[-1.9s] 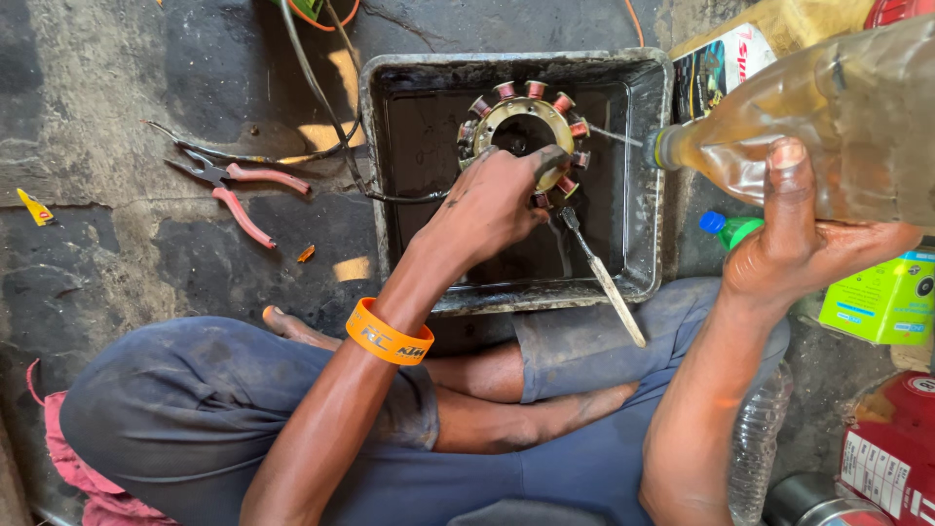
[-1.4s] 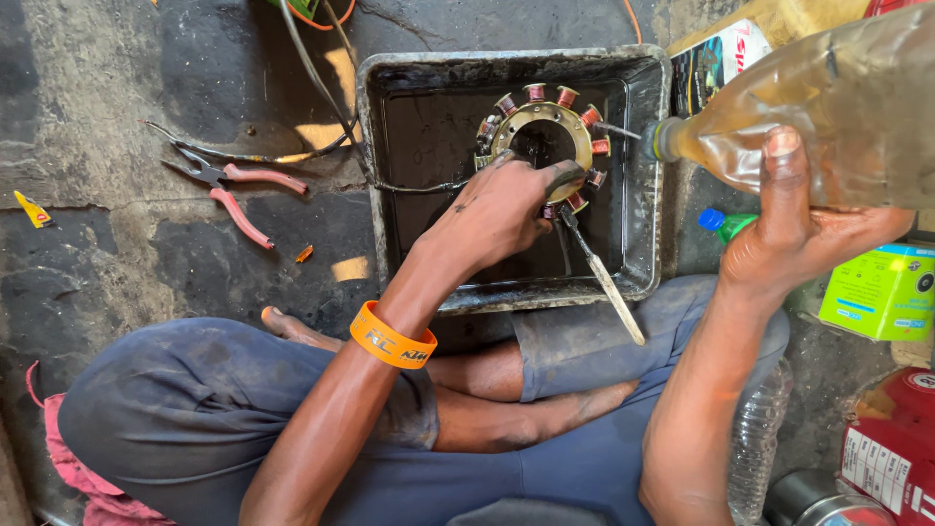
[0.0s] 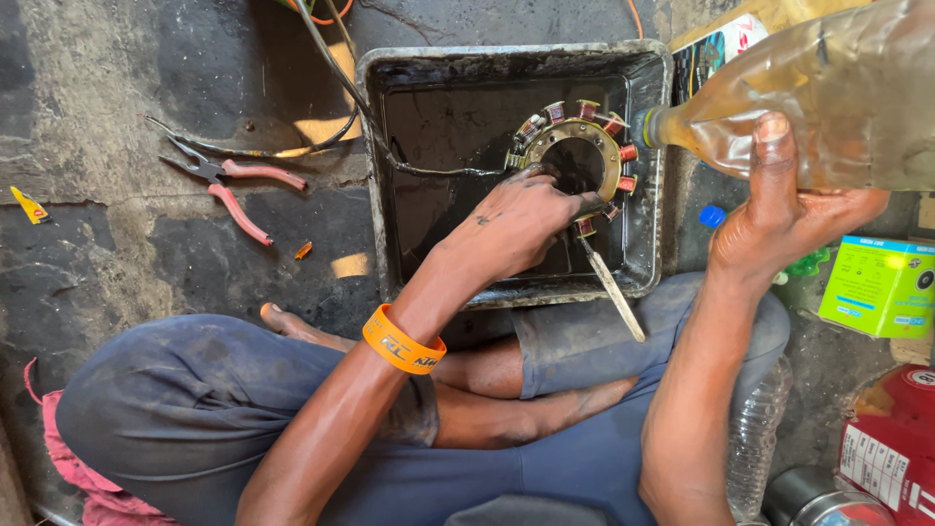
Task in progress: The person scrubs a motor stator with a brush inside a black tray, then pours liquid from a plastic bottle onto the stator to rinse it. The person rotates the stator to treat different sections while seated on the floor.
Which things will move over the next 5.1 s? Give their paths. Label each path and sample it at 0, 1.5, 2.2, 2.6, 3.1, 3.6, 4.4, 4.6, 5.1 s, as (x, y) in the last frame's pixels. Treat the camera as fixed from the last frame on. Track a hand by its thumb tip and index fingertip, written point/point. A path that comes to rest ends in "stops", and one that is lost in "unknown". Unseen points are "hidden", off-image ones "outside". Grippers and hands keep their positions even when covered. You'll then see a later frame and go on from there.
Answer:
ring-shaped motor stator with copper coils and cable: (573, 165) (575, 172) (572, 168) (569, 164) (556, 158) (573, 151) (564, 154) (566, 155) (555, 153)
large clear plastic bottle with pierced dark cap: (806, 105) (767, 100) (791, 93) (812, 96) (827, 103) (834, 118) (835, 117) (825, 112) (800, 109)
left hand: (539, 225)/(606, 195) (542, 231)/(574, 218) (538, 228)/(593, 205) (539, 224)/(594, 197) (559, 229)/(587, 184) (567, 162)/(579, 130) (561, 166)/(575, 133) (552, 163)/(589, 121) (539, 159)/(576, 111)
right hand: (779, 131)/(854, 120) (727, 134)/(817, 101) (738, 126)/(817, 85) (755, 125)/(828, 95) (783, 136)/(848, 98) (816, 158)/(907, 130) (816, 153)/(903, 132) (808, 157)/(900, 125) (759, 156)/(840, 130)

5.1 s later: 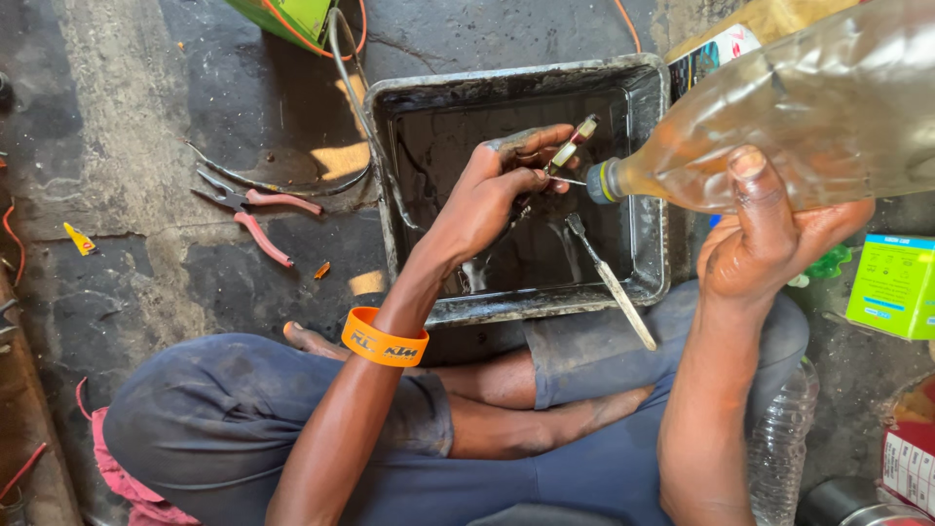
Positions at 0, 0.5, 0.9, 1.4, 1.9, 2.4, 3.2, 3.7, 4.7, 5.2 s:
ring-shaped motor stator with copper coils and cable: (552, 169) (545, 169) (550, 159) (539, 167) (481, 156) (548, 163) (524, 159) stops
large clear plastic bottle with pierced dark cap: (786, 117) (775, 114) (674, 134) (643, 144) (742, 59) (833, 157) (802, 150) (800, 158) (814, 159) (801, 168)
left hand: (537, 177)/(570, 129) (533, 180)/(564, 124) (557, 177)/(573, 123) (547, 192)/(550, 134) (500, 164)/(513, 128) (523, 185)/(542, 96) (508, 177)/(513, 92) (509, 175)/(515, 95) stops
right hand: (748, 164)/(829, 134) (711, 181)/(792, 144) (659, 184)/(672, 159) (621, 150)/(626, 117) (634, 161)/(649, 135) (715, 216)/(788, 172) (686, 218)/(776, 169) (712, 216)/(804, 169) (734, 215)/(824, 163) (727, 215)/(808, 168)

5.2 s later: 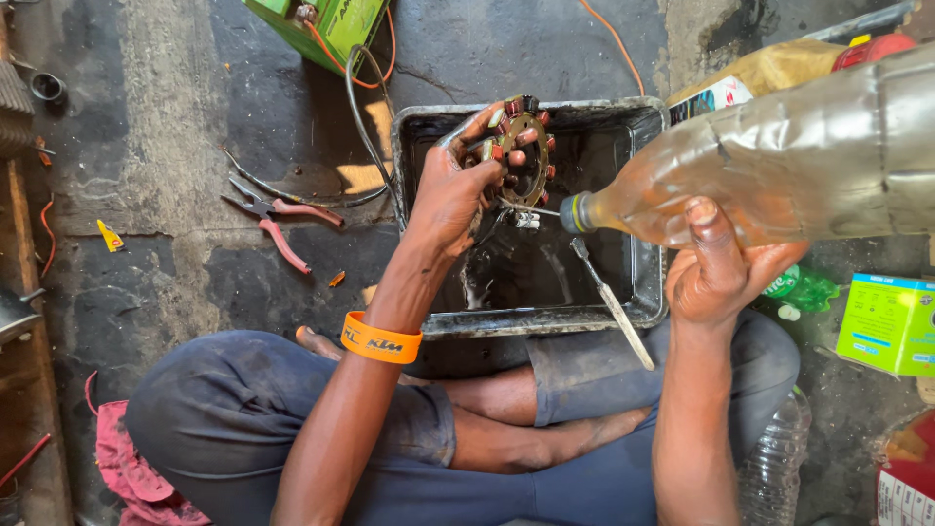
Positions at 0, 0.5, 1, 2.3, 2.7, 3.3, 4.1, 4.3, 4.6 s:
ring-shaped motor stator with copper coils and cable: (522, 158) (523, 185) (532, 194) (522, 205) (521, 207) (530, 210) (537, 209) stops
large clear plastic bottle with pierced dark cap: (767, 164) (780, 172) (785, 170) (788, 153) (788, 164) (785, 152) (759, 170) (736, 172) (752, 173)
left hand: (502, 174)/(509, 105) (522, 178)/(534, 135) (545, 191)/(549, 159) (529, 165)/(532, 158) (510, 150)/(517, 161) (494, 160)/(512, 180) (501, 161)/(521, 175) stops
right hand: (701, 207)/(775, 166) (740, 205)/(828, 162) (748, 206)/(830, 169) (760, 192)/(839, 161) (764, 199)/(847, 167) (791, 192)/(825, 144) (699, 211)/(800, 185) (682, 222)/(778, 175) (705, 217)/(807, 179)

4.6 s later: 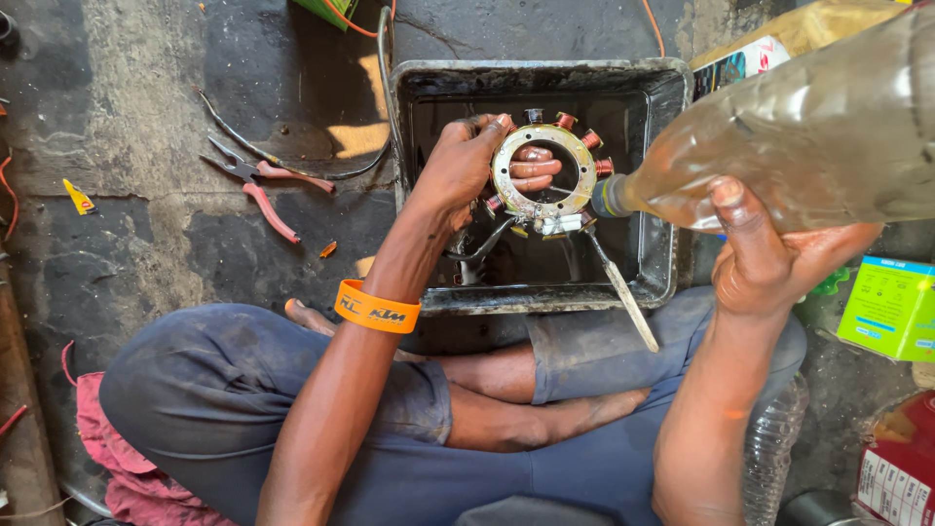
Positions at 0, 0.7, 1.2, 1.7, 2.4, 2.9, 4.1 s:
large clear plastic bottle with pierced dark cap: (786, 139) (791, 145) (770, 155) (768, 163) (759, 162) (765, 165) (797, 144)
left hand: (504, 115)/(524, 134) (509, 117)/(522, 133) (502, 109)/(519, 128) (497, 109)/(513, 126) (494, 106)/(512, 123) (490, 107)/(504, 123) (493, 110)/(510, 133)
right hand: (730, 187)/(846, 148) (759, 193)/(869, 152) (725, 218)/(841, 159) (735, 221)/(862, 161) (716, 222)/(844, 165) (733, 218)/(847, 160) (757, 196)/(867, 151)

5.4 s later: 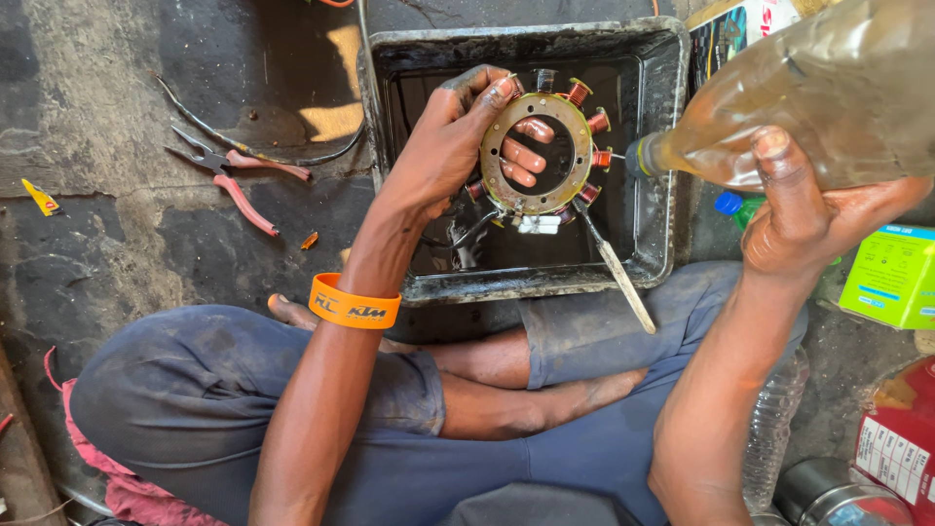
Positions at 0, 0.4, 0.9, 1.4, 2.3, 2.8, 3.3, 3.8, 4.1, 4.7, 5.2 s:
ring-shaped motor stator with copper coils and cable: (536, 152) (547, 143) (561, 161) (537, 143) (550, 139) (559, 138) (568, 143) (580, 149) (593, 153) (603, 161) (614, 168)
large clear plastic bottle with pierced dark cap: (806, 105) (832, 100) (853, 134) (808, 126) (813, 112) (813, 113) (824, 107) (828, 104) (837, 101) (834, 104) (830, 108)
left hand: (511, 81)/(526, 101) (545, 140)/(537, 128) (562, 184)/(567, 164) (576, 199)/(554, 175) (584, 218)/(558, 200) (587, 226)/(566, 204) (570, 221)/(569, 216) (578, 222)/(590, 212) (578, 223)/(606, 208) (588, 235)/(607, 215) (594, 238)/(612, 219)
right hand: (778, 152)/(889, 105) (851, 135)/outside (932, 175)/outside (783, 156)/(870, 106) (795, 141)/(900, 96) (805, 133)/(889, 88) (839, 127)/(923, 103) (848, 123)/(930, 98) (864, 123)/outside (898, 125)/outside (893, 125)/(929, 91)

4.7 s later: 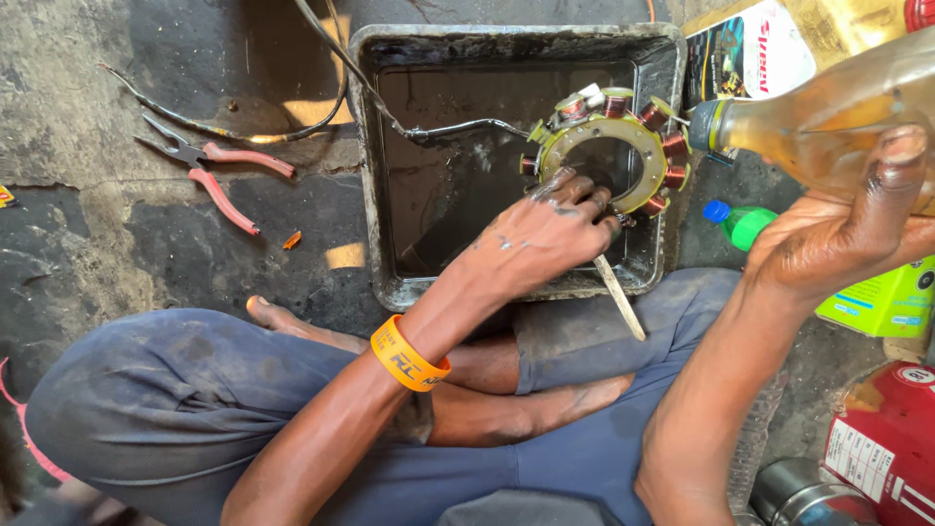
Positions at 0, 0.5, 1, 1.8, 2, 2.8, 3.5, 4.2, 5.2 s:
ring-shaped motor stator with copper coils and cable: (602, 164) (612, 171) (615, 177) (608, 176) (600, 170) (575, 156) (562, 145) (591, 174) (587, 193)
large clear plastic bottle with pierced dark cap: (836, 120) (832, 123) (825, 126) (800, 133) (794, 139) (780, 174) (766, 195) (784, 183) (819, 168)
left hand: (584, 238)/(604, 218) (590, 241)/(608, 222) (594, 246)/(608, 228) (594, 245)/(605, 228) (583, 238)/(610, 221) (555, 118)/(576, 95) (514, 100)/(533, 95) (560, 123)/(582, 104) (566, 124)/(597, 129)
right hand: (898, 144)/outside (894, 145)/(925, 113) (888, 148)/(922, 123) (818, 162)/(910, 131) (818, 169)/(903, 138) (818, 213)/(842, 170) (783, 244)/(824, 183) (845, 220)/(837, 226) (901, 215)/(888, 222)

